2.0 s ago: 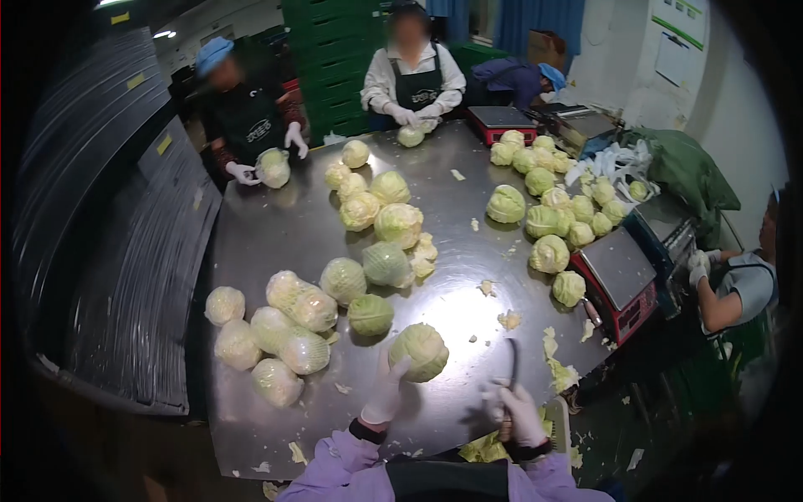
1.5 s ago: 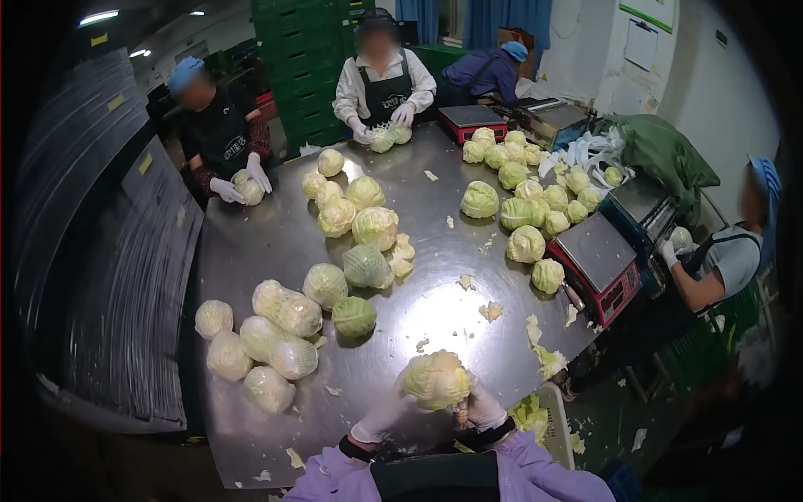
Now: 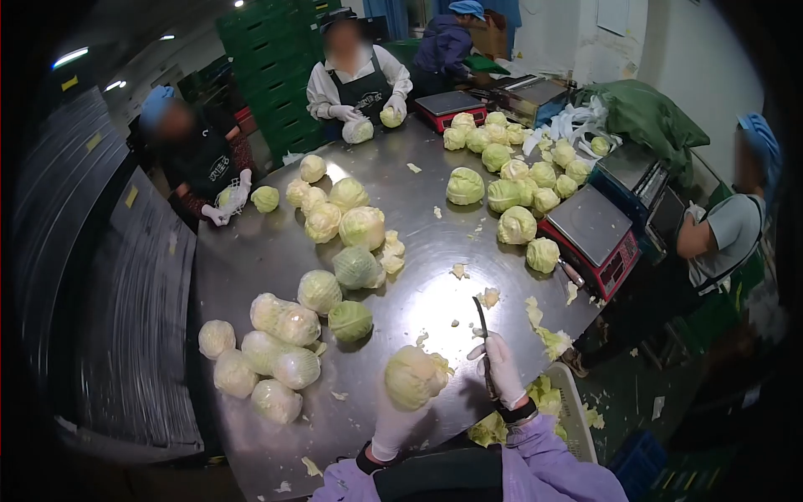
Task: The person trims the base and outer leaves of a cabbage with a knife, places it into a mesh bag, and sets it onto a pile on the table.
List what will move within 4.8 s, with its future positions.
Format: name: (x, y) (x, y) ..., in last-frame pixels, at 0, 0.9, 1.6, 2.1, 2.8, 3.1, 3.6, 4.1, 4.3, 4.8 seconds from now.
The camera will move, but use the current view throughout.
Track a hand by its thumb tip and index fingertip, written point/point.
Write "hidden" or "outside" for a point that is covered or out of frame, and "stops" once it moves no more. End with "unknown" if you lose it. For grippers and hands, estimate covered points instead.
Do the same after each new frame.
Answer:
curved knife: (484, 341) (449, 394) (486, 361) (477, 368) (504, 271) (522, 229) (394, 285) (426, 333) (433, 363) (435, 386)
pale green cabbage: (415, 376) (430, 395) (450, 367) (428, 365) (491, 261) (534, 206) (544, 200) stops
green cabbage: (350, 321) (350, 321) (350, 321) (350, 321) (350, 321) (350, 321) (365, 313) (403, 352) (407, 391) (417, 386)
left hand: (436, 399)/(394, 357) (426, 399)/(417, 374) (421, 376)/(421, 361) (408, 368)/(421, 343) (355, 357)/(348, 350) (342, 352)/(331, 348) (361, 321)/(339, 314) (411, 368)/(383, 324) (419, 405)/(388, 365) (434, 398)/(401, 362)
right hand: (482, 343)/(472, 333) (471, 397)/(450, 367) (477, 372)/(464, 352) (477, 364)/(451, 369) (507, 251)/(491, 262) (533, 203)/(517, 213) (389, 295)/(391, 277) (416, 345)/(410, 336) (422, 375)/(420, 372) (444, 399)/(445, 392)

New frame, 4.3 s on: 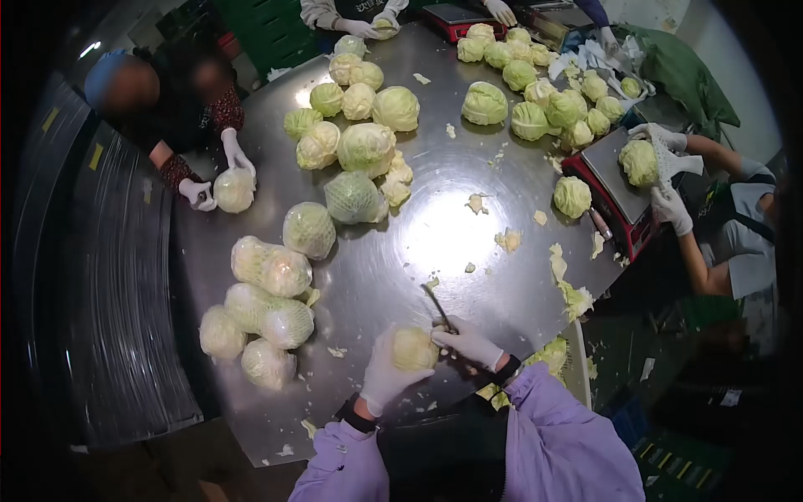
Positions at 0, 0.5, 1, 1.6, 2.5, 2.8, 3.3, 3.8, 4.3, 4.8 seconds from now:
curved knife: (445, 321) (446, 346) (438, 333) (423, 335) (436, 338) (427, 338) (429, 326) (473, 308) (498, 323) (504, 312)
green cabbage: (414, 350) (425, 345) (417, 351) (415, 347) (405, 349) (403, 357) (392, 343) (402, 344) (390, 329) (403, 339)
left hand: (429, 373)/(393, 325) (445, 365)/(409, 320) (434, 368)/(397, 328) (432, 363)/(396, 328) (414, 376)/(382, 336) (417, 382)/(385, 343) (406, 365)/(375, 329) (400, 350)/(383, 321) (359, 331)/(397, 318) (416, 356)/(429, 330)
right hand: (433, 337)/(429, 330) (456, 363)/(457, 354) (444, 350)/(439, 332) (431, 347)/(432, 333) (430, 364)/(430, 347) (422, 366)/(428, 345) (427, 356)/(424, 342) (464, 341)/(461, 311) (485, 351)/(484, 332) (483, 340)/(485, 327)

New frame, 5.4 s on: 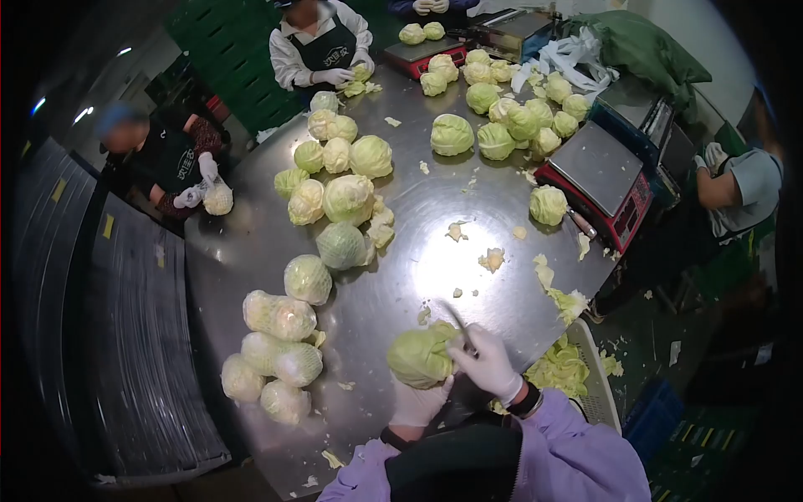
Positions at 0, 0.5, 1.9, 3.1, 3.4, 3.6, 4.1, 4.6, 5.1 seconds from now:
curved knife: (459, 326) (469, 316) (416, 377) (427, 348) (466, 341) (483, 328) (474, 343) (461, 366) (472, 357)
green cabbage: (419, 358) (441, 347) (423, 373) (421, 360) (413, 371) (421, 386) (439, 388) (438, 393) (444, 360)
left hand: (393, 356)/(429, 340) (410, 351)/(448, 351) (389, 362)/(424, 362) (382, 364)/(413, 347) (412, 384)/(421, 355) (385, 374)/(423, 362) (424, 403)/(428, 359) (415, 415)/(433, 357) (419, 369)/(424, 343)
right hand: (448, 354)/(453, 345) (460, 347)/(456, 318) (431, 385)/(427, 355) (438, 363)/(437, 336) (471, 334)/(454, 350) (487, 312)/(462, 322) (448, 368)/(447, 363) (458, 395)/(450, 365) (469, 369)/(449, 376)

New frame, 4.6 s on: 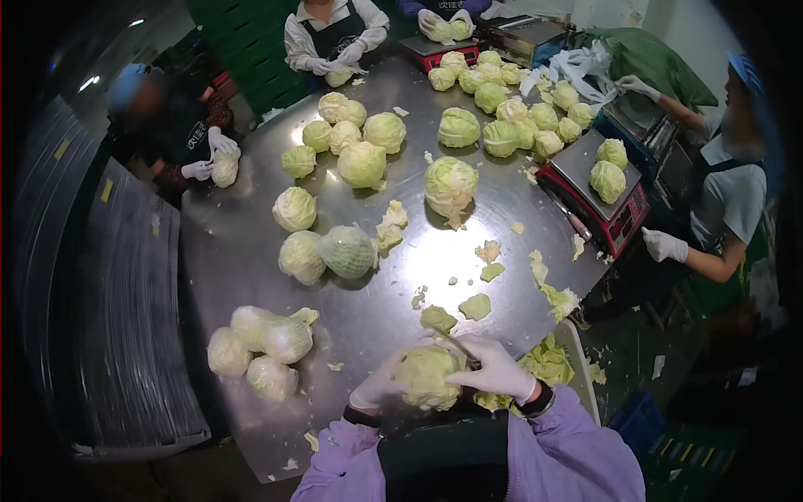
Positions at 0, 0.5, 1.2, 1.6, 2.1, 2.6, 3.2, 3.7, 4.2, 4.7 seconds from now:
curved knife: (457, 346) (466, 341) (471, 197) (424, 188) (444, 191) (434, 187) (450, 320) (452, 364) (456, 358) (453, 338)
green cabbage: (429, 376) (436, 344) (495, 158) stops
large pale cabbage: (450, 186) (450, 186) (450, 186) (363, 147) (381, 148) (382, 138) (418, 344) (445, 343) (438, 338) (403, 368)
loose green cabbage leaves: hidden (443, 283) (441, 338) (454, 366) (470, 365) stops
left hand: (410, 391)/(428, 337) (415, 347)/(421, 322) (427, 329)/(408, 294) (487, 361)/(495, 337) (391, 278)/(386, 263) (393, 201)/(375, 197) (413, 388)/(410, 328) (450, 375)/(412, 334) (449, 371)/(416, 330) (408, 402)/(372, 362)
right hand: (452, 375)/(446, 345) (463, 352)/(441, 359) (456, 188)/(462, 189) (402, 188)/(412, 178) (429, 200)/(434, 188) (418, 205)/(423, 174) (445, 344)/(439, 328) (470, 384)/(469, 366) (467, 373)/(466, 370) (448, 364)/(447, 363)

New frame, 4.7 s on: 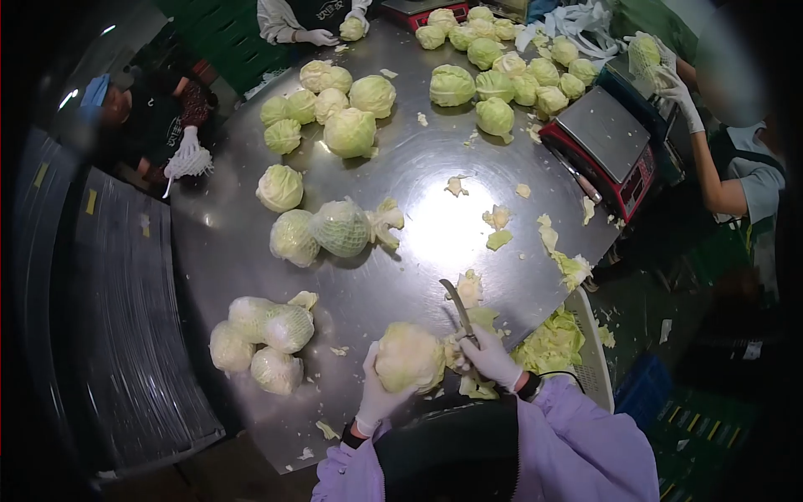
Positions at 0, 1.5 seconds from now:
curved knife: (462, 316) (478, 297)
left hand: (417, 387)/(376, 347) (415, 370)/(388, 330)
right hand: (458, 345)/(456, 343) (476, 315)/(482, 311)

